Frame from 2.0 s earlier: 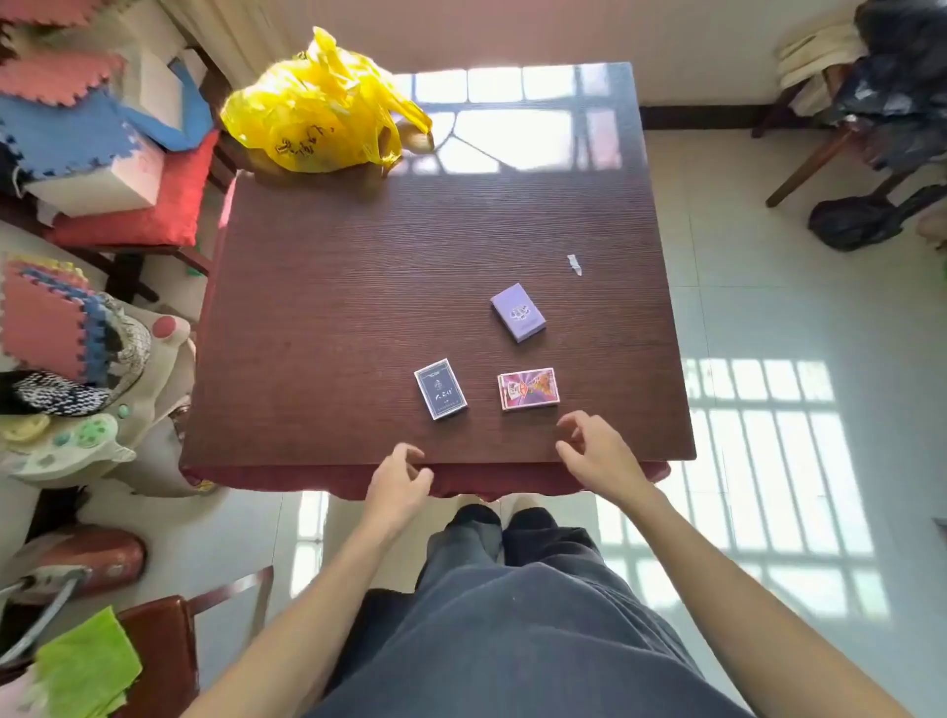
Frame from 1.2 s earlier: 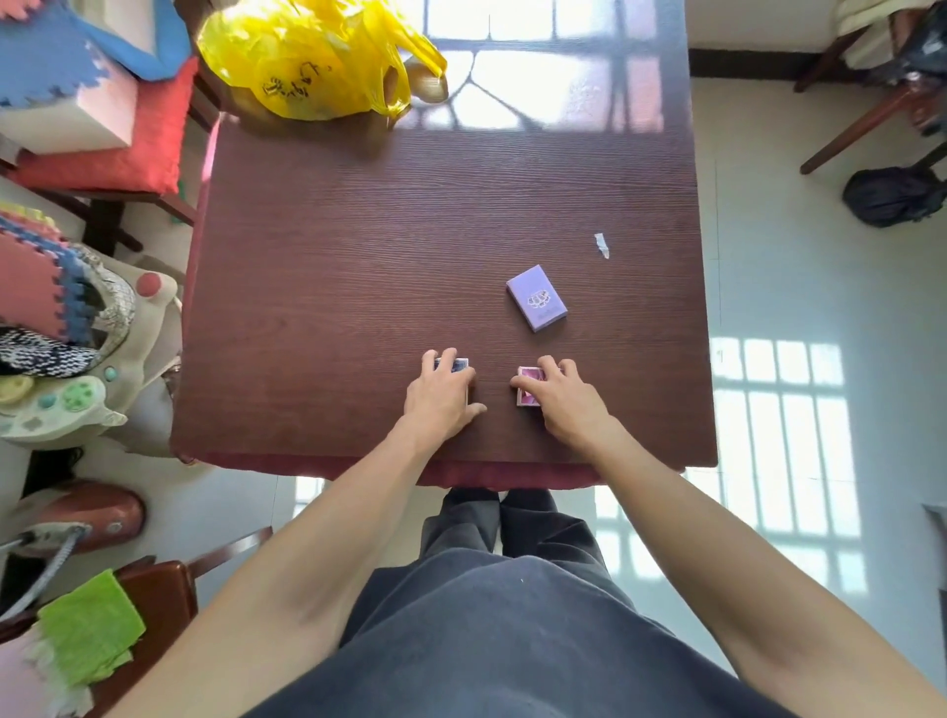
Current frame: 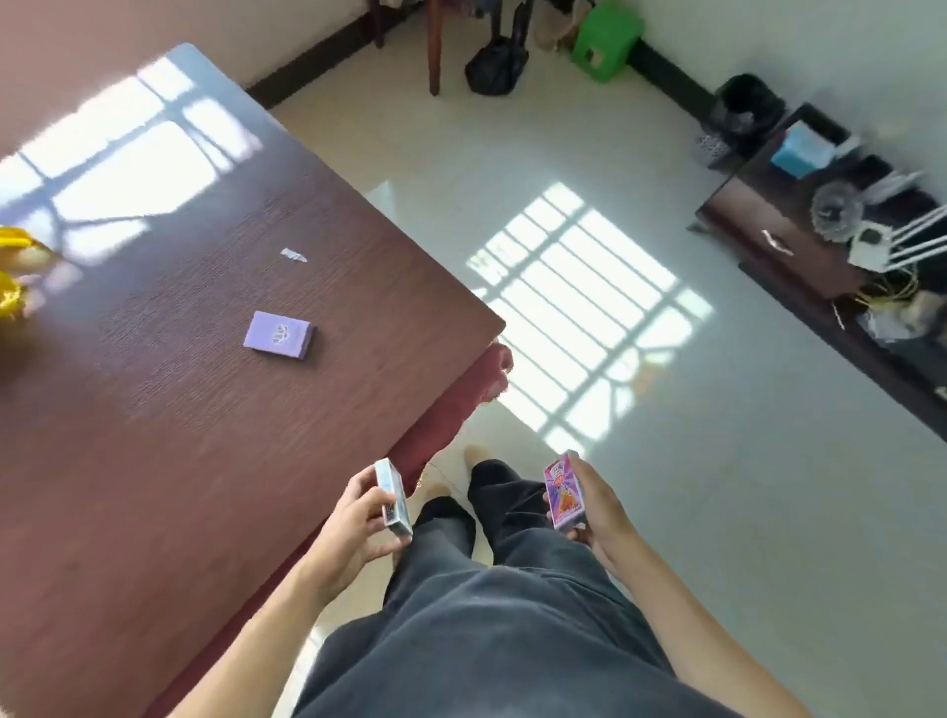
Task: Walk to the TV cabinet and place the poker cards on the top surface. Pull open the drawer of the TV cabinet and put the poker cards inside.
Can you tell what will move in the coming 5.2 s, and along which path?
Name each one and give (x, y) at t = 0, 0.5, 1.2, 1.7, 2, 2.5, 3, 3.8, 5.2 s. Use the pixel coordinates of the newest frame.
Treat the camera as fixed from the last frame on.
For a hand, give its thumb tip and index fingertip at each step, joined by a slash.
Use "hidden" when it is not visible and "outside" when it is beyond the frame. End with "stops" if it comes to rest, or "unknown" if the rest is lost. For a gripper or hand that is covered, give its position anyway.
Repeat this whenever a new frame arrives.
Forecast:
dark blue poker card box: (392, 497) (591, 486) (792, 430) (887, 291) (938, 244) outside outside (812, 185) (772, 180)
pink patterned poker card box: (564, 491) (704, 604) (887, 541) outside outside outside outside (842, 206) (790, 195)
left hand: (393, 503)/(389, 471) (599, 490)/(610, 466) (808, 429)/(802, 414) (911, 284)/(895, 283) outside/(941, 234) outside outside (825, 180)/(814, 175) (784, 173)/(769, 161)
right hand: (568, 459)/(551, 474) (743, 593)/(697, 581) (916, 541)/(883, 527) outside outside outside outside (850, 195)/(848, 195) (816, 186)/(819, 185)

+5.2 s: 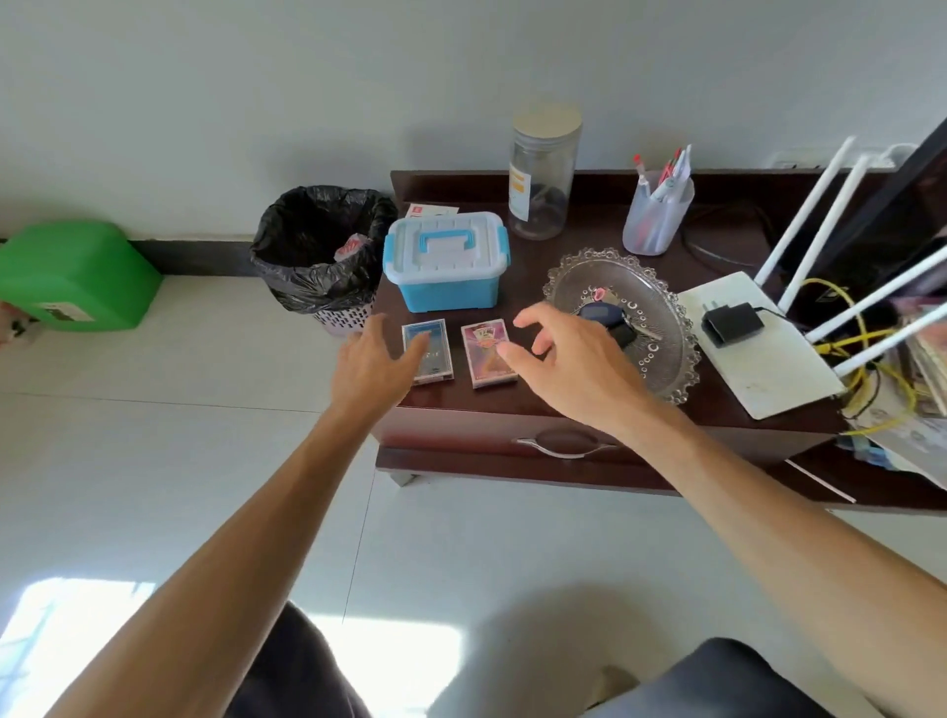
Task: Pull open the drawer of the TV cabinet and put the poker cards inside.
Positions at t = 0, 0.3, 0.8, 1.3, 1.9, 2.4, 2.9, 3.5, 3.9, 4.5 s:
dark wooden drawer with metal handle: (577, 441) (577, 441) (565, 443) (570, 470) (570, 473) (574, 504) (571, 536) (577, 556) (568, 556) (568, 556)
left hand: (426, 336)/(387, 322) (380, 394)/(355, 381) (392, 408)/(352, 383) (422, 462)/(397, 434) (450, 452)/(434, 445) (446, 491)/(431, 476) (443, 533)/(424, 512) (438, 558)/(419, 534) (427, 519)/(416, 540) (419, 521)/(406, 552)
right hand: (501, 346)/(513, 326) (600, 476)/(596, 465) (579, 494)/(583, 464) (591, 515)/(589, 481) (676, 471)/(701, 462) (684, 515)/(708, 503) (687, 557)/(712, 542) (696, 587)/(715, 570) (582, 461)/(583, 436) (450, 366)/(483, 316)

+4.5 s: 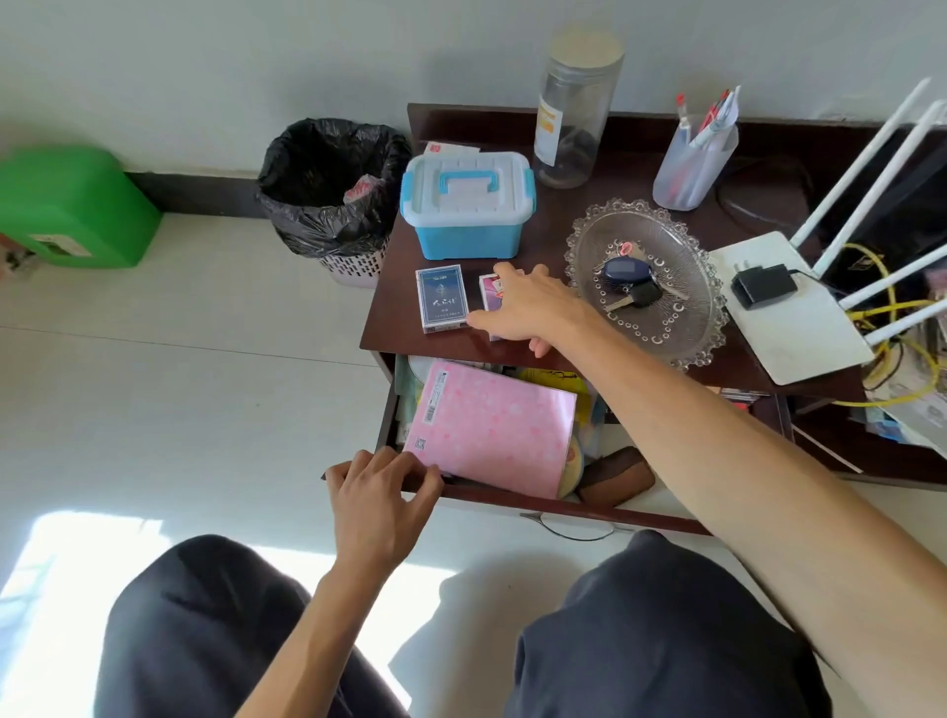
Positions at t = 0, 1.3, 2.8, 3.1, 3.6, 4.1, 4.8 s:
dark blue poker card box: (442, 298) (442, 298) (442, 298) (440, 297) (434, 306) (626, 449) (691, 496)
pink patterned poker card box: (500, 301) (712, 465) hidden hidden hidden hidden (733, 458)
right hand: (468, 315)/(503, 265) (726, 490)/(677, 450) (528, 387)/(526, 363) (412, 305)/(453, 275) (413, 324)/(429, 279) (628, 473)/(611, 403) (688, 508)/(656, 488)

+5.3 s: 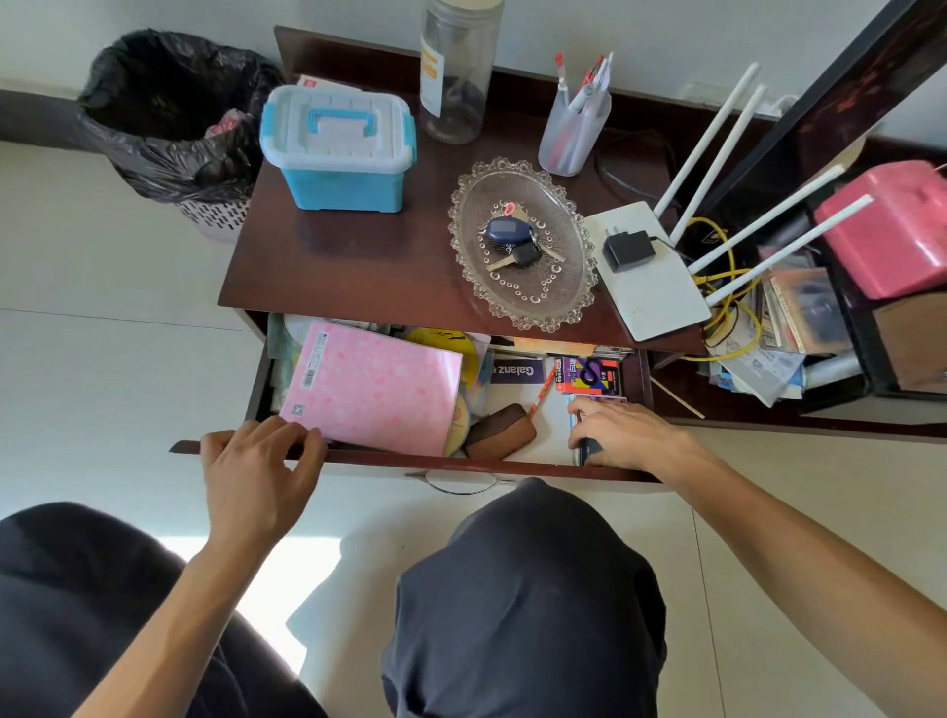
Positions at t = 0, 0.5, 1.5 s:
left hand: (313, 432)/(301, 467) (314, 431)/(303, 465) (351, 459)/(321, 458)
right hand: (586, 461)/(566, 443) (586, 444)/(578, 410) (567, 468)/(588, 484)

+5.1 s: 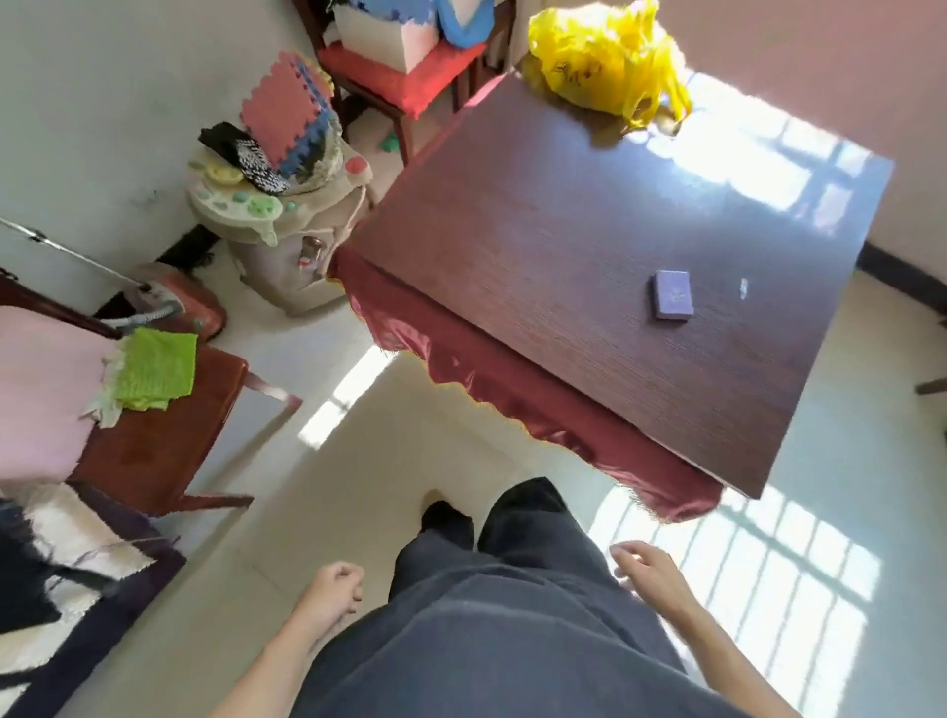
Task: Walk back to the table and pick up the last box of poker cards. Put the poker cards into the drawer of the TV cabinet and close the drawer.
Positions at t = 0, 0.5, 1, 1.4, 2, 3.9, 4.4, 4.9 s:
lavender poker card box: (673, 295) (673, 295) (673, 295) (670, 291) (669, 299) outside outside outside
left hand: (354, 583)/(360, 590) (439, 398)/(441, 403) (443, 354)/(441, 361) (452, 324)/(453, 330) (449, 327)/(452, 333) unknown
right hand: (617, 560)/(609, 563) (620, 577)/(608, 573) (654, 361)/(657, 359) (660, 291)/(690, 257) (661, 298)/(675, 277) outside outside outside

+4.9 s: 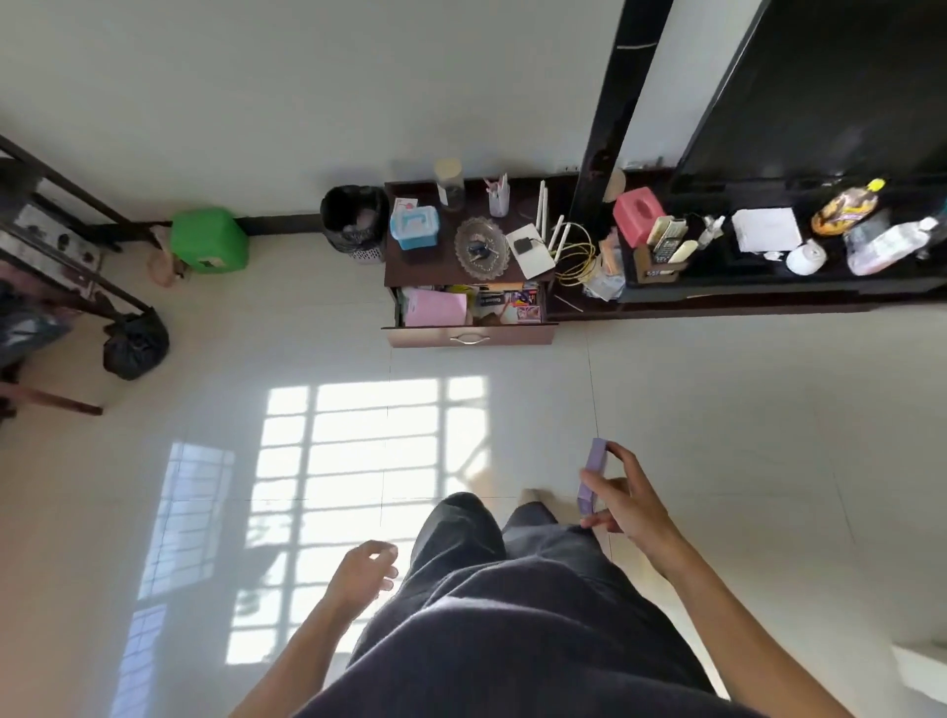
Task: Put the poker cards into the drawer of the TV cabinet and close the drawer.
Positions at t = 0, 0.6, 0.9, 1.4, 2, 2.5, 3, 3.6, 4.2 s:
lavender poker card box: (593, 475) (524, 323) (526, 281) (529, 264) (515, 298) (522, 318) (521, 321) (521, 320) (520, 312)
left hand: (392, 558)/(397, 563) (376, 395)/(379, 403) (419, 319)/(422, 327) (454, 284)/(459, 288) (467, 320)/(462, 315) (460, 327)/(459, 325) (459, 327)/(460, 325) (459, 327)/(459, 324) (422, 321)/(422, 329)
right hand: (581, 471)/(597, 445) (515, 320)/(530, 310) (516, 285)/(529, 270) (522, 268)/(529, 261) (513, 313)/(514, 292) (529, 323)/(519, 314) (528, 324)/(518, 316) (527, 323)/(520, 316) (523, 326)/(523, 334)

